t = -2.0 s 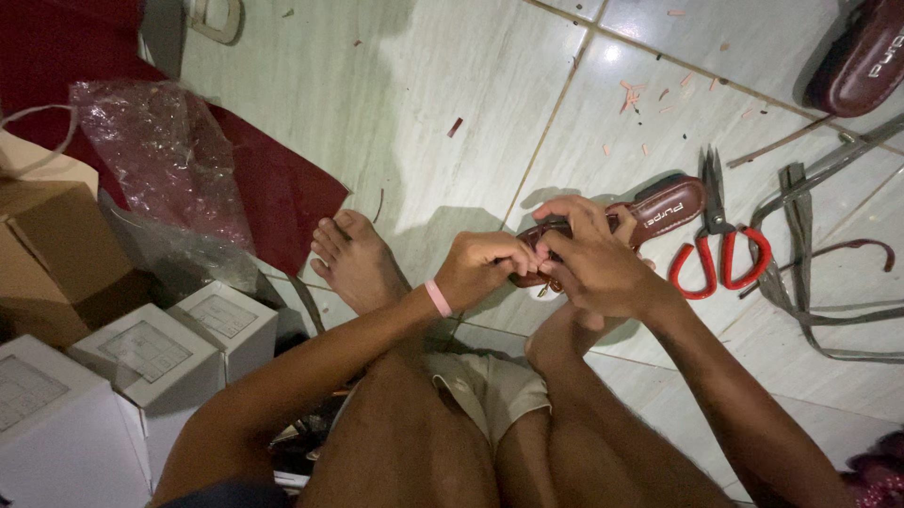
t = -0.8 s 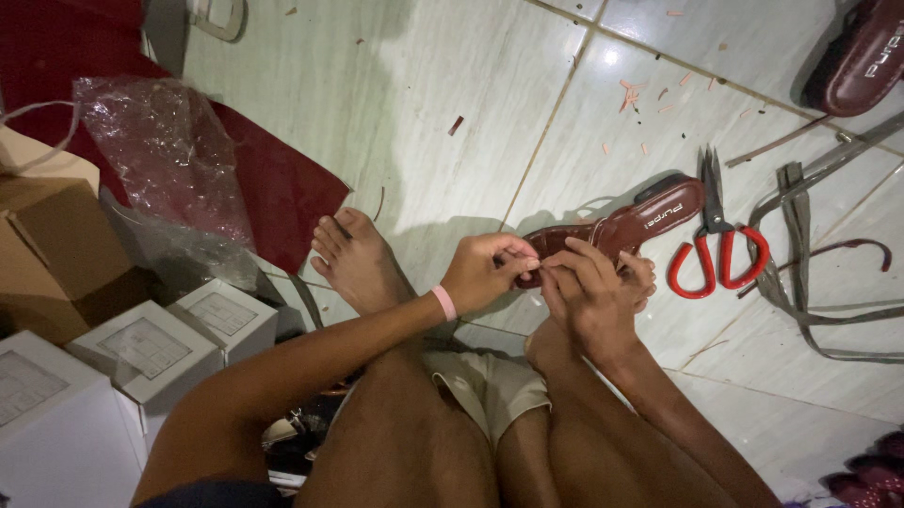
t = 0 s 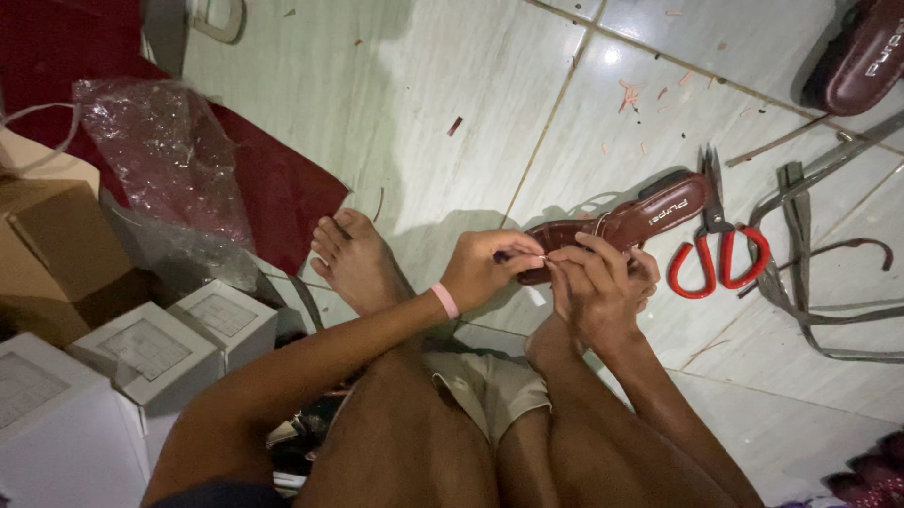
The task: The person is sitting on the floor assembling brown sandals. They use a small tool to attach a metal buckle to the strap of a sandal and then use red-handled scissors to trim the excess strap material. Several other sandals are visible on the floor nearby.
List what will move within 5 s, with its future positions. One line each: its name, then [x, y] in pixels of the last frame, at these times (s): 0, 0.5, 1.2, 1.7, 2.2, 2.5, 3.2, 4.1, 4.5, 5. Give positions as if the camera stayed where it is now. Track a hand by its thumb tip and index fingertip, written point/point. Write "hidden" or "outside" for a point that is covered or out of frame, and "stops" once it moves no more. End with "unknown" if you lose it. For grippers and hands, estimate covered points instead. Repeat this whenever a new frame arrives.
left hand: [538, 263]/[540, 253] [538, 264]/[536, 252] [538, 263]/[539, 259] [547, 271]/[549, 266] [544, 271]/[545, 268] stops
right hand: [555, 262]/[555, 260] [556, 264]/[554, 261] [557, 267]/[553, 265] [566, 278]/[568, 264] [561, 282]/[563, 266] [561, 281]/[563, 264] [556, 283]/[559, 268] [565, 278]/[563, 271] stops

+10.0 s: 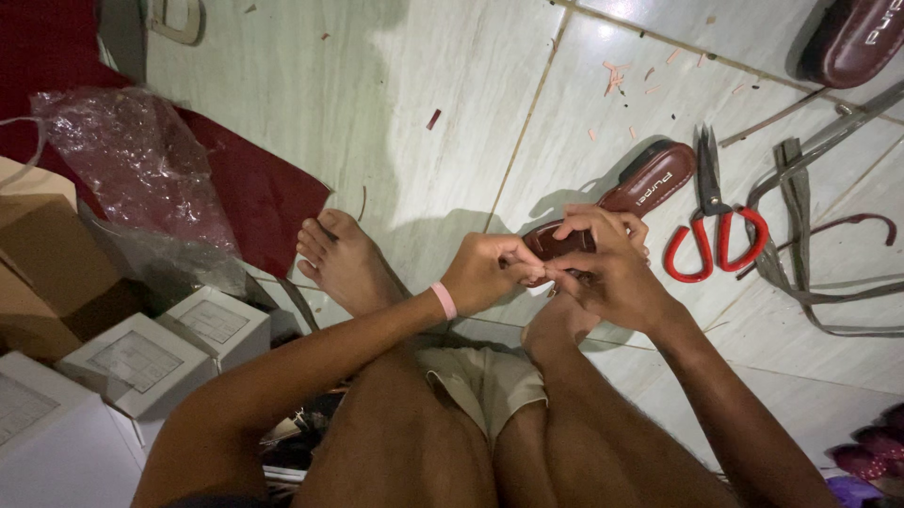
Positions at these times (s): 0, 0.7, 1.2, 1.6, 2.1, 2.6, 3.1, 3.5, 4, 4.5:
right hand: [550, 288]/[545, 273] [552, 286]/[544, 273] [548, 287]/[546, 269] [550, 282]/[547, 265] [557, 266]/[553, 272] [553, 270]/[554, 265] [552, 273]/[557, 262] [555, 279]/[553, 266] [549, 282]/[550, 269] [548, 281]/[550, 266]

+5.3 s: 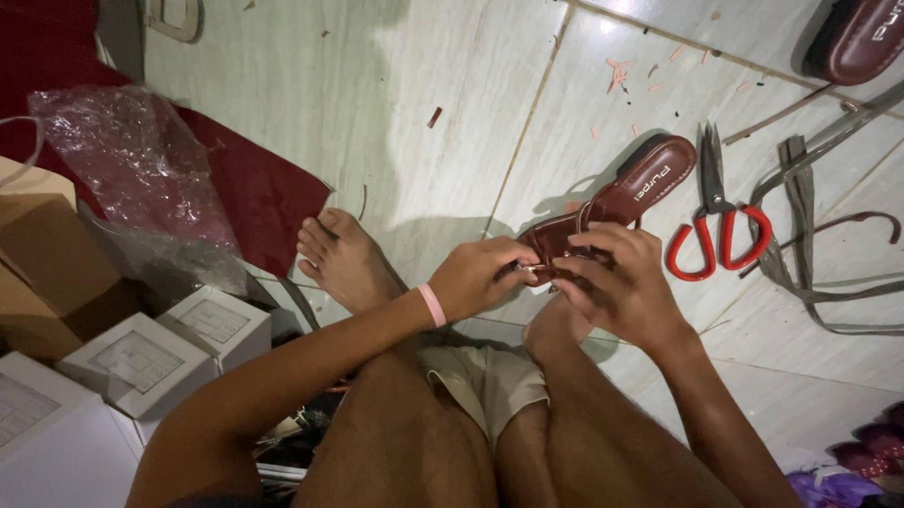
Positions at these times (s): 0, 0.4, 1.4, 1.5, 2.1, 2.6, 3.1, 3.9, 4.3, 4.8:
brown strappy sandal: [610, 209] [610, 208] [603, 192] [598, 187] [603, 177] [606, 173] [614, 175] [618, 182] stops
small metal buckle: [530, 267] hidden hidden hidden [526, 209] [530, 212] [534, 214] [538, 224] stops
left hand: [531, 277]/[533, 263] [529, 273]/[528, 267] [471, 209]/[467, 200] [486, 214]/[484, 202] [513, 207]/[514, 198] [516, 209]/[519, 199] [524, 215]/[524, 211] [525, 222]/[530, 222] [534, 224]/[533, 219] [533, 225]/[535, 221]
right hand: [558, 288]/[563, 266] [549, 273]/[546, 259] [545, 233]/[548, 228] [534, 224]/[540, 218] [542, 212]/[537, 206] [552, 211]/[542, 206] [540, 228]/[541, 213] [545, 236]/[551, 224] [552, 230]/[551, 226] [552, 233]/[550, 228]

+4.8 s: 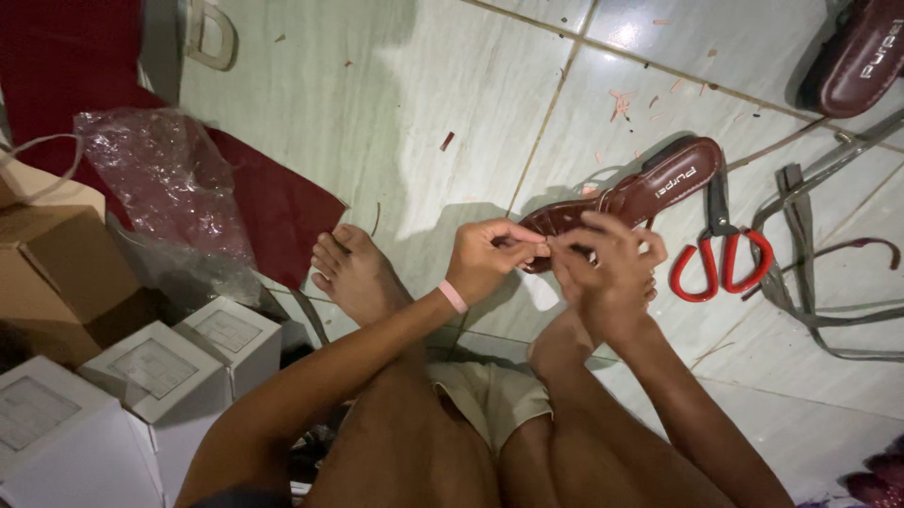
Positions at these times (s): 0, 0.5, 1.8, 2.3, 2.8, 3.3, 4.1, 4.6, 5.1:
brown strappy sandal: [619, 205] [616, 205] [623, 206] [623, 208] [622, 209] [624, 186] [625, 164] [625, 141] [625, 140]
small metal buckle: [547, 241] [547, 249] [552, 257] [552, 260] [552, 256] hidden hidden hidden hidden
left hand: [537, 245]/[539, 241] [537, 248]/[540, 242] [542, 254]/[546, 253] [539, 258]/[543, 260] [544, 256]/[546, 252] [529, 216]/[530, 211] [519, 172]/[520, 159] [533, 151]/[534, 137] [533, 98]/[534, 80]
right hand: [556, 253]/[554, 249] [556, 257]/[559, 248] [560, 264]/[566, 258] [559, 273]/[565, 257] [562, 260]/[565, 257] [552, 218]/[549, 215] [549, 180]/[545, 172] [546, 164]/[541, 152] [544, 106]/[553, 98]

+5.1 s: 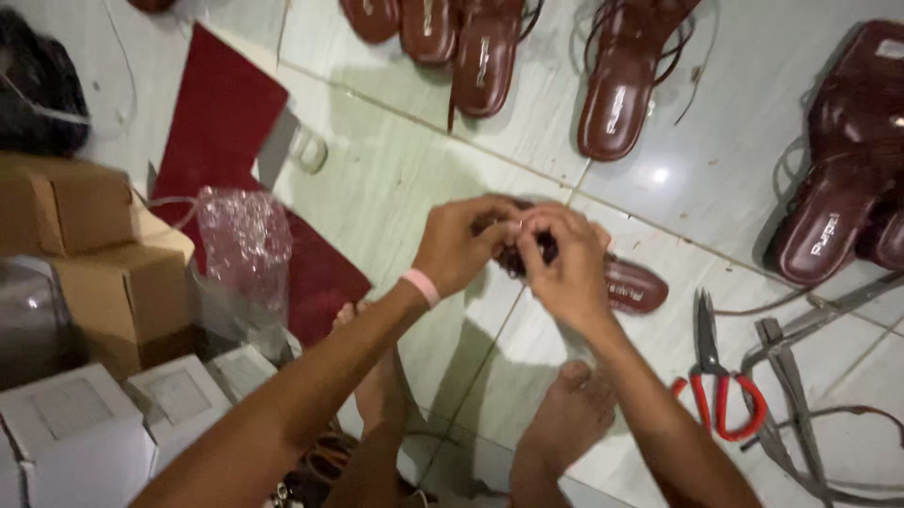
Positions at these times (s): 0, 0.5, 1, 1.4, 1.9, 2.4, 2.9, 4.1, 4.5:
brown strappy sandal: [579, 265] [562, 294] [577, 318] [575, 313] [574, 313] [574, 305] stops
small metal buckle: hidden [544, 255] [564, 285] [559, 286] [556, 288] hidden hidden hidden hidden
left hand: [513, 227]/[517, 216] [539, 253]/[545, 247] [555, 285]/[559, 281] [552, 282]/[557, 281] [548, 285]/[554, 282] [547, 292]/[559, 277] [554, 297]/[565, 285] [548, 286]/[556, 284] [549, 282]/[553, 283]
right hand: [521, 233]/[528, 230] [547, 262]/[556, 261] [566, 294]/[574, 289] [571, 304]/[571, 294] [565, 313]/[565, 299] [563, 301]/[567, 292] [566, 302]/[574, 294] [557, 298]/[568, 286] [552, 296]/[561, 287]

